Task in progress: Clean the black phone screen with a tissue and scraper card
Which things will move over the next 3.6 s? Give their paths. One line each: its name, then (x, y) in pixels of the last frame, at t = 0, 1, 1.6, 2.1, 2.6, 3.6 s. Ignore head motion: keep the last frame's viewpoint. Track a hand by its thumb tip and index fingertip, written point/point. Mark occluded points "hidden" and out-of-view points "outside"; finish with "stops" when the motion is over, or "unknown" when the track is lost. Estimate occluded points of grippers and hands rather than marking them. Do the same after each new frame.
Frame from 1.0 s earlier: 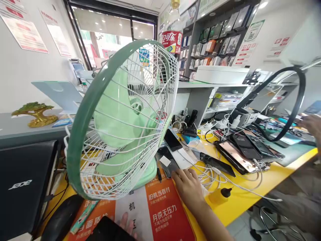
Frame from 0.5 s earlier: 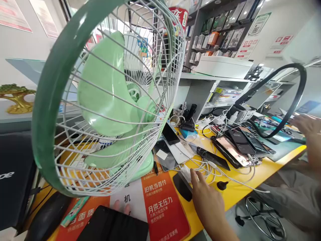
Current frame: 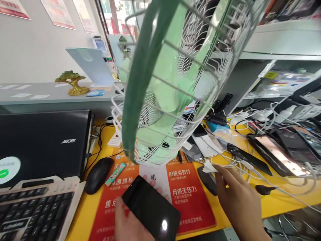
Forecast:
black smartphone: hidden (153, 211) (158, 216) (175, 217) (191, 211) (179, 210)
white tissue: (209, 167) (172, 215) (180, 230) outside (191, 227) (174, 223)
right hand: (216, 174)/(212, 169) outside/(165, 225) outside/(169, 239) outside outside (184, 213)/(178, 218)

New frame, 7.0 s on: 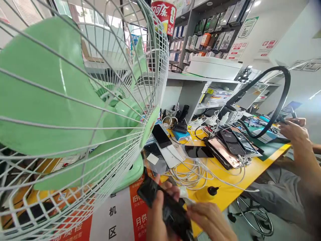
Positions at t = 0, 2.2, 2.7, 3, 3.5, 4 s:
black smartphone: (166, 206) (196, 145) (192, 150) (179, 207) outside outside
white tissue: (187, 200) (182, 192) stops
clear screen protector film: hidden hidden hidden (177, 204) (132, 228) (149, 207)
left hand: (158, 188)/(156, 177) (185, 125)/(199, 126) (176, 131)/(192, 130) (159, 184)/(177, 178) (104, 233)/(132, 214) outside
right hand: (186, 220)/(179, 201) outside/(283, 225) unknown

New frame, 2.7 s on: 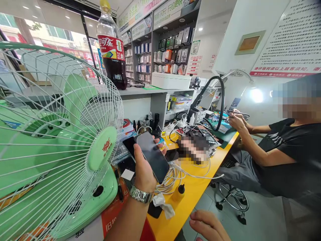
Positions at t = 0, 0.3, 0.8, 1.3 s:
black smartphone: (153, 157) (146, 217) outside outside
clear screen protector film: hidden (145, 214) outside (121, 229)
left hand: (135, 143)/(152, 139) (125, 200)/(146, 188) outside outside

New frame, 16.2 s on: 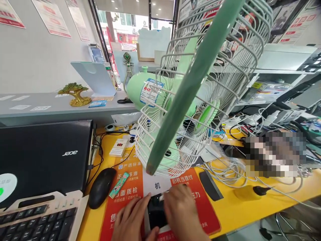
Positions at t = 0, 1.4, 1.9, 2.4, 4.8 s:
black smartphone: (157, 211) hidden hidden hidden (171, 203)
white tissue: (161, 197) hidden hidden (170, 209) hidden

